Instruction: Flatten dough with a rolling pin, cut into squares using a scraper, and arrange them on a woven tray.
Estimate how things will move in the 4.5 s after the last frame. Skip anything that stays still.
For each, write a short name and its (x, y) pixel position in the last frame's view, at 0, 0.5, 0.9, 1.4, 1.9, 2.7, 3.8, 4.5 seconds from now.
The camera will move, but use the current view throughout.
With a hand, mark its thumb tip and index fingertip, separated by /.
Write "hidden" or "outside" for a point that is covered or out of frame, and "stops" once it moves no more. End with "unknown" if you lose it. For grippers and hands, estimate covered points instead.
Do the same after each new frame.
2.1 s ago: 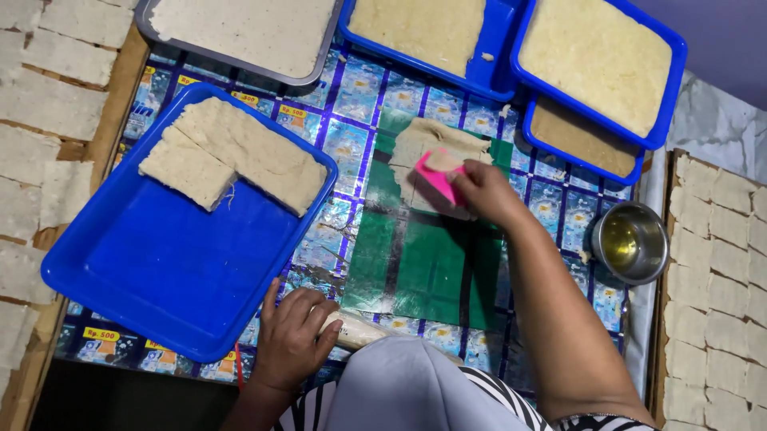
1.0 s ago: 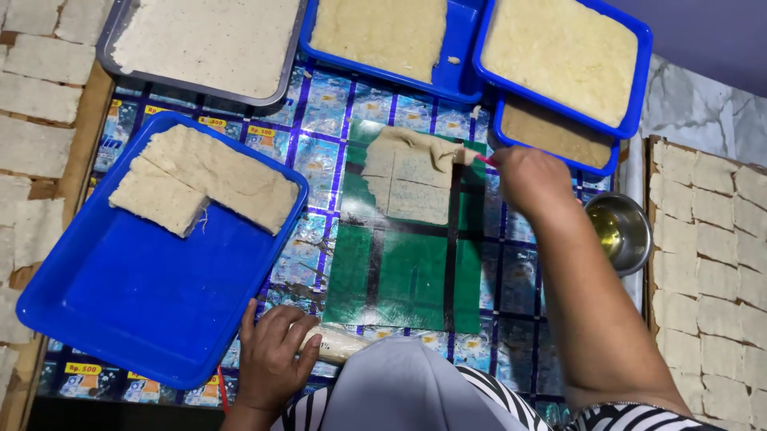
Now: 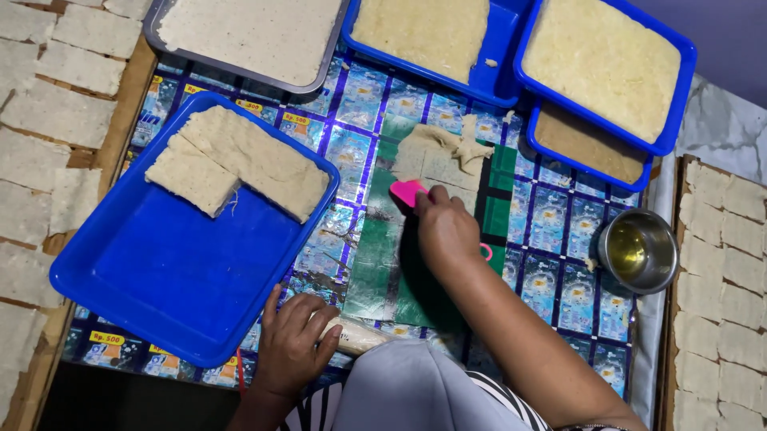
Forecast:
pink plastic scraper: (416, 198) (502, 186) (489, 233) (483, 226) (480, 236) (448, 224) (485, 250) (485, 250)
cut dough square: (457, 198) (457, 198) (457, 198) (464, 205) (458, 207) (420, 195) (481, 272) (708, 334)
left hand: (338, 325)/(335, 313) (338, 323)/(344, 313) (435, 226)/(446, 216) (447, 187)/(452, 191) (448, 198)/(447, 195) (396, 179)/(394, 178) (456, 258)/(454, 248) (667, 306)/(661, 293)
right hand: (425, 213)/(422, 203) (505, 186)/(503, 194) (488, 235)/(485, 245) (478, 230)/(475, 240) (479, 239)/(478, 249) (447, 231)/(444, 238) (534, 260)/(500, 256) outside/(726, 325)

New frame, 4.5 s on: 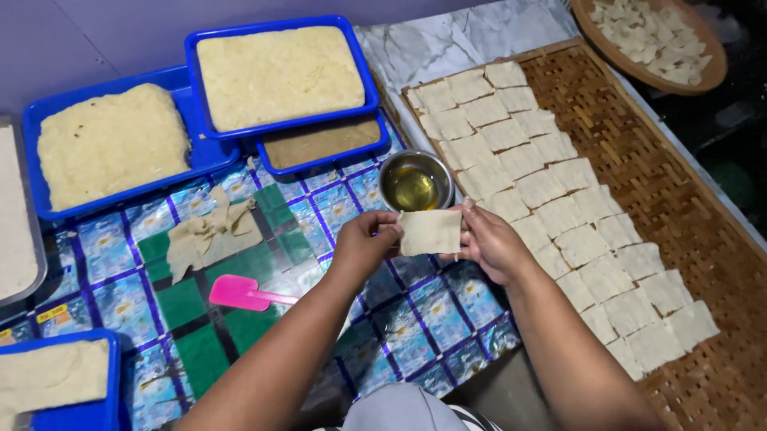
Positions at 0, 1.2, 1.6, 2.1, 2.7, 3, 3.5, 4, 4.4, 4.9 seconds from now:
pink plastic scraper: (253, 296) (253, 296) (253, 296) (253, 296) (253, 296) (253, 296) (275, 279) (216, 259) (237, 231) (339, 219)
plastic-wrapped rolling pin: outside outside outside outside outside outside (293, 411) (290, 407) (293, 403) (308, 367)
cut dough square: (430, 232) (558, 74) (553, 69) (548, 70) (544, 63) stops
ragged dough sheet: (212, 235) (212, 235) (212, 235) (212, 235) (212, 235) (212, 235) (212, 235) (243, 223) (248, 213) (205, 226)
left hand: (398, 232)/(397, 222) (531, 81)/(535, 79) (527, 78)/(528, 75) (528, 81)/(531, 71) (416, 273)/(425, 256) (345, 349)/(344, 316) (266, 429)/(251, 408) outside/(222, 415) outside/(235, 414) (245, 414)/(228, 377)
right hand: (467, 201)/(446, 212) (592, 38)/(577, 56) (573, 38)/(561, 55) (566, 41)/(562, 52) (541, 134)/(535, 125) (463, 221)/(452, 208) (312, 297)/(295, 274) (244, 273)/(248, 262) (269, 252)/(267, 244) (372, 236)/(372, 215)

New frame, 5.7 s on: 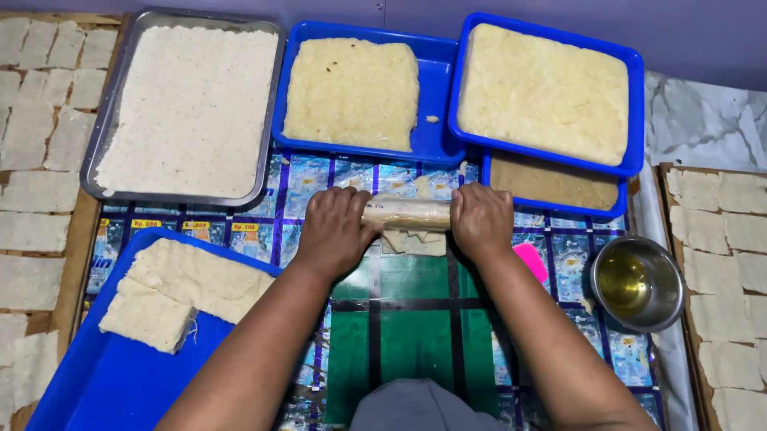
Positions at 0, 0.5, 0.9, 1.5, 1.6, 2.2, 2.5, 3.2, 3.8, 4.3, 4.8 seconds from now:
plastic-wrapped rolling pin: (407, 214) (403, 224) (407, 228) (406, 252) (407, 240) (408, 265) (404, 268) (404, 268) (412, 235) (410, 232) (404, 236)
ragged dough sheet: (413, 237) (404, 214) (406, 236) (407, 231) (406, 235) (410, 236) (408, 234) (412, 248) (411, 265) stops
left hand: (382, 227)/(367, 199) (357, 198)/(353, 156) (373, 173)/(353, 134) (373, 227)/(361, 191) (372, 202)/(360, 166) (369, 237)/(368, 208) (375, 209)/(397, 184) (388, 242)/(391, 232) (385, 248)/(380, 213) (370, 189)/(358, 157) (364, 203)/(357, 163)
right hand: (454, 193)/(461, 206) (437, 211)/(452, 179) (449, 186)/(450, 164) (440, 235)/(456, 201) (440, 210)/(454, 173) (450, 242)/(450, 224) (439, 211)/(431, 206) (442, 243)/(442, 236) (452, 208)/(459, 222) (453, 204)/(447, 175) (438, 211)/(448, 178)

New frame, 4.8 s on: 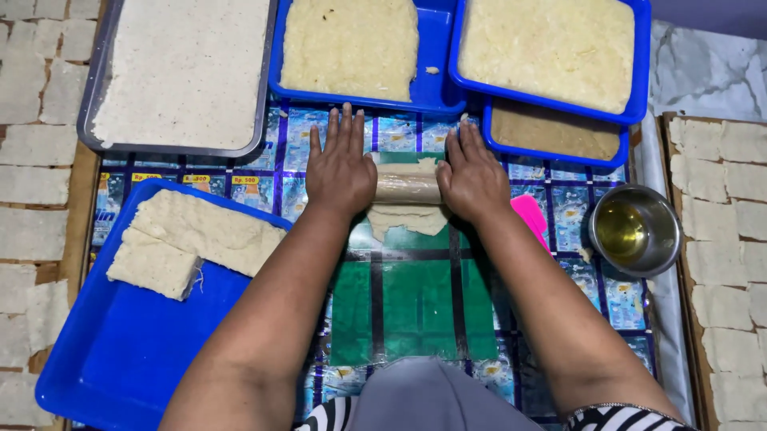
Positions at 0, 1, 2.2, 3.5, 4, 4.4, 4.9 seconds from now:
plastic-wrapped rolling pin: (406, 188) (406, 219) (399, 212) (403, 220) stops
left hand: (366, 156)/(359, 115) (368, 190)/(355, 150) (360, 182)/(345, 149) (366, 216)/(364, 181) (366, 209)/(356, 172) (366, 198)/(354, 163) (368, 199)/(360, 166)
right hand: (441, 165)/(452, 131) (443, 201)/(452, 165) (434, 184)/(448, 150) (438, 217)/(456, 179) (448, 209)/(460, 173) (446, 201)/(466, 166) (440, 204)/(446, 172)

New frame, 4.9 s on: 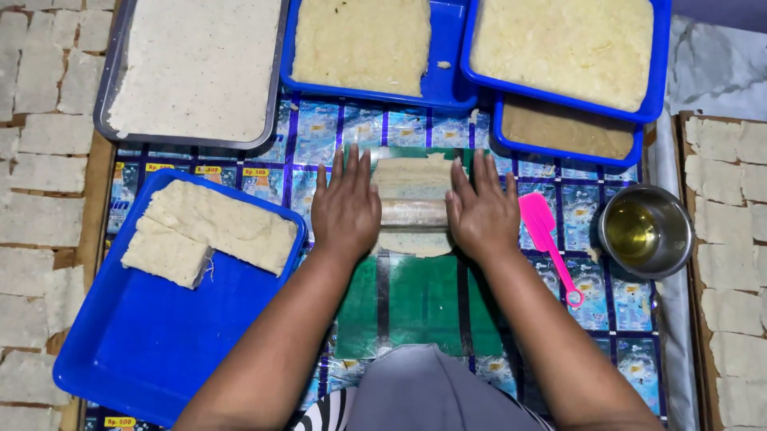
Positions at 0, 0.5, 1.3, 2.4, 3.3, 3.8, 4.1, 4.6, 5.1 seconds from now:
pink plastic scraper: (546, 242) (546, 242) (556, 242) (500, 204) (470, 208) (437, 207) (406, 209) (487, 229) (493, 245)
plastic-wrapped rolling pin: (413, 214) (413, 224) (414, 315) (410, 330) stops
ragged dough sheet: (415, 195) (413, 198) (424, 214) stops
left hand: (374, 187)/(366, 153) (372, 192)/(359, 156) (365, 320)/(377, 294) (358, 334)/(371, 308) stops
right hand: (448, 194)/(455, 161) (453, 196)/(456, 168) (549, 257)/(567, 238) (507, 210)/(506, 201) (485, 212)/(478, 209) (451, 211)/(445, 207) (414, 212)/(412, 210) (495, 235)/(495, 230) (503, 248)/(499, 244)

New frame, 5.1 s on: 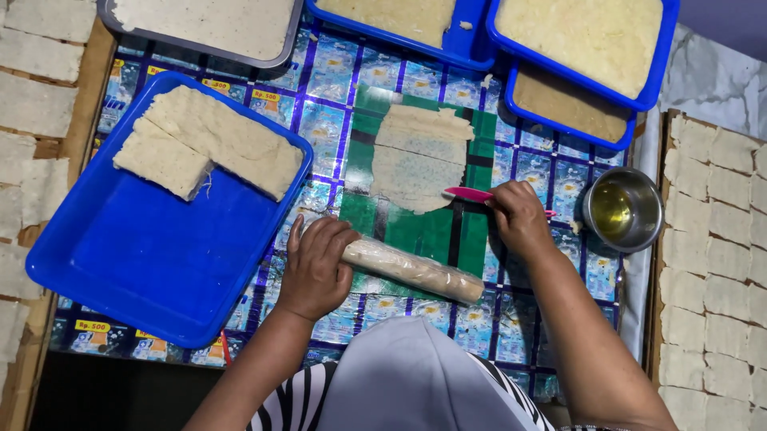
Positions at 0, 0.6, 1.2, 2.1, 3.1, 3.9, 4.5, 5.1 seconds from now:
pink plastic scraper: (482, 196) (460, 199) (408, 190) (479, 229) (522, 219) (537, 207) stops
plastic-wrapped rolling pin: (392, 263) (390, 266) (386, 267) (383, 288) (391, 289) (421, 236) (419, 237) (430, 189)
left hand: (338, 262)/(359, 235) (336, 264)/(357, 236) (336, 267)/(355, 238) (356, 271)/(353, 256) (358, 291)/(359, 256) (394, 252)/(386, 210) (393, 252)/(382, 214) (409, 205)/(397, 164)
right hand: (490, 202)/(487, 197) (478, 208)/(468, 199) (418, 197)/(414, 193) (473, 238)/(480, 247) (522, 232)/(528, 234) (469, 231)/(471, 216) (465, 235)/(464, 221) (461, 199)/(474, 175)

